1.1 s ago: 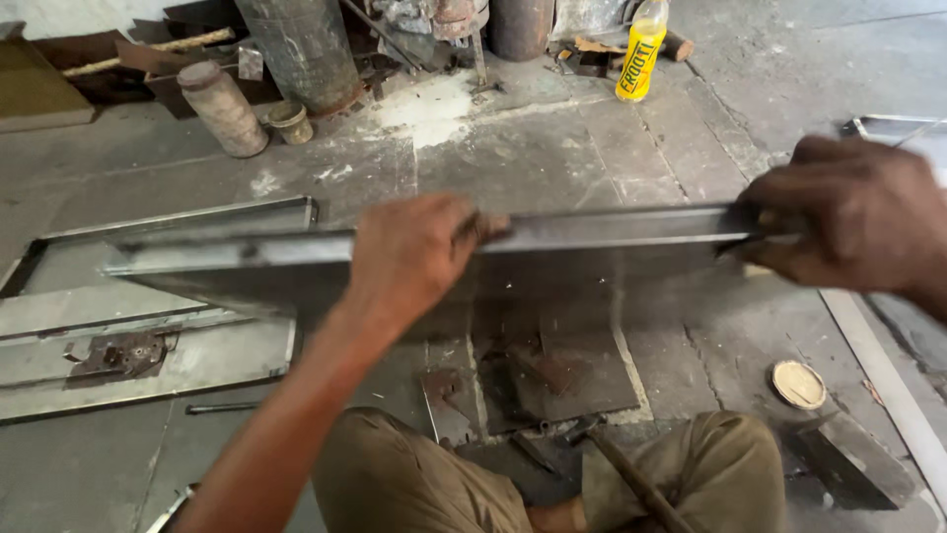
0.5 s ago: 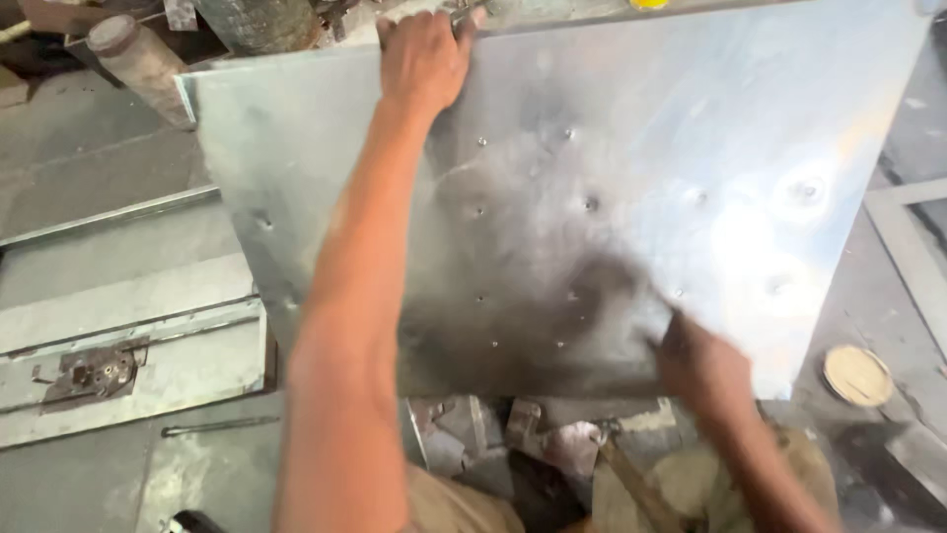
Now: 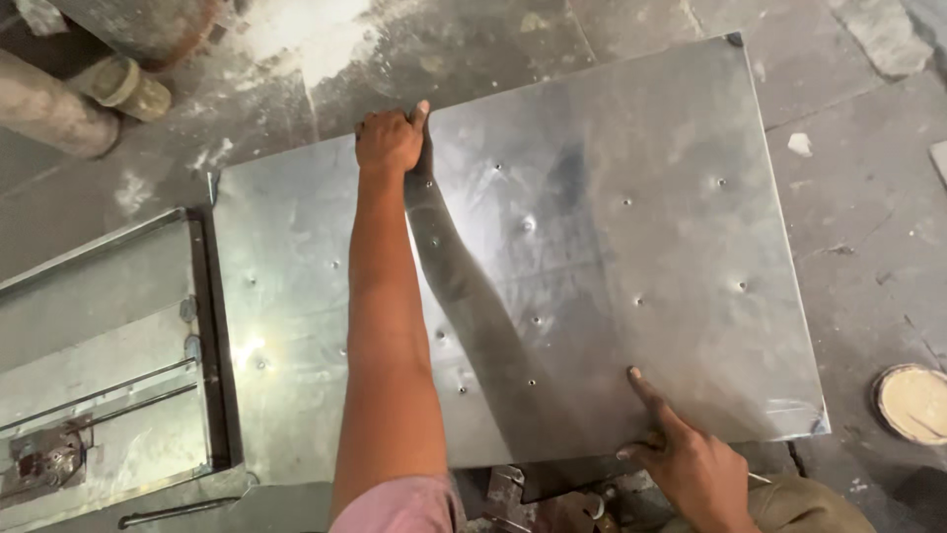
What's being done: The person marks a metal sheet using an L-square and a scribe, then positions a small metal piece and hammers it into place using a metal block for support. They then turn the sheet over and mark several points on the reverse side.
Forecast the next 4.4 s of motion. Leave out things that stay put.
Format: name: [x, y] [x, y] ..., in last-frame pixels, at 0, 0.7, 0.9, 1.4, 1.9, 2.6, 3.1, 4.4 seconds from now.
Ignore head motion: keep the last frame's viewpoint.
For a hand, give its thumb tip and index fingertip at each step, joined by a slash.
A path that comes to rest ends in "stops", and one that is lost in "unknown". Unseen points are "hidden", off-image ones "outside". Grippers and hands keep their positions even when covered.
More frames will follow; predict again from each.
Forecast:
small metal scribe: [747, 475] [680, 424] [635, 395] [557, 371] [547, 395] [550, 324] [523, 373] [469, 373]
left hand: [432, 92]/[407, 122] [462, 307]/[446, 289] [457, 413]/[411, 355] [434, 357]/[381, 340] [433, 361]/[383, 345] stops
right hand: [619, 459]/[639, 368] [658, 419]/[648, 396] [617, 394]/[620, 373] [556, 368]/[562, 358] [549, 412]/[550, 404] [536, 319]/[539, 320] [530, 363]/[530, 352] [463, 365]/[462, 357]

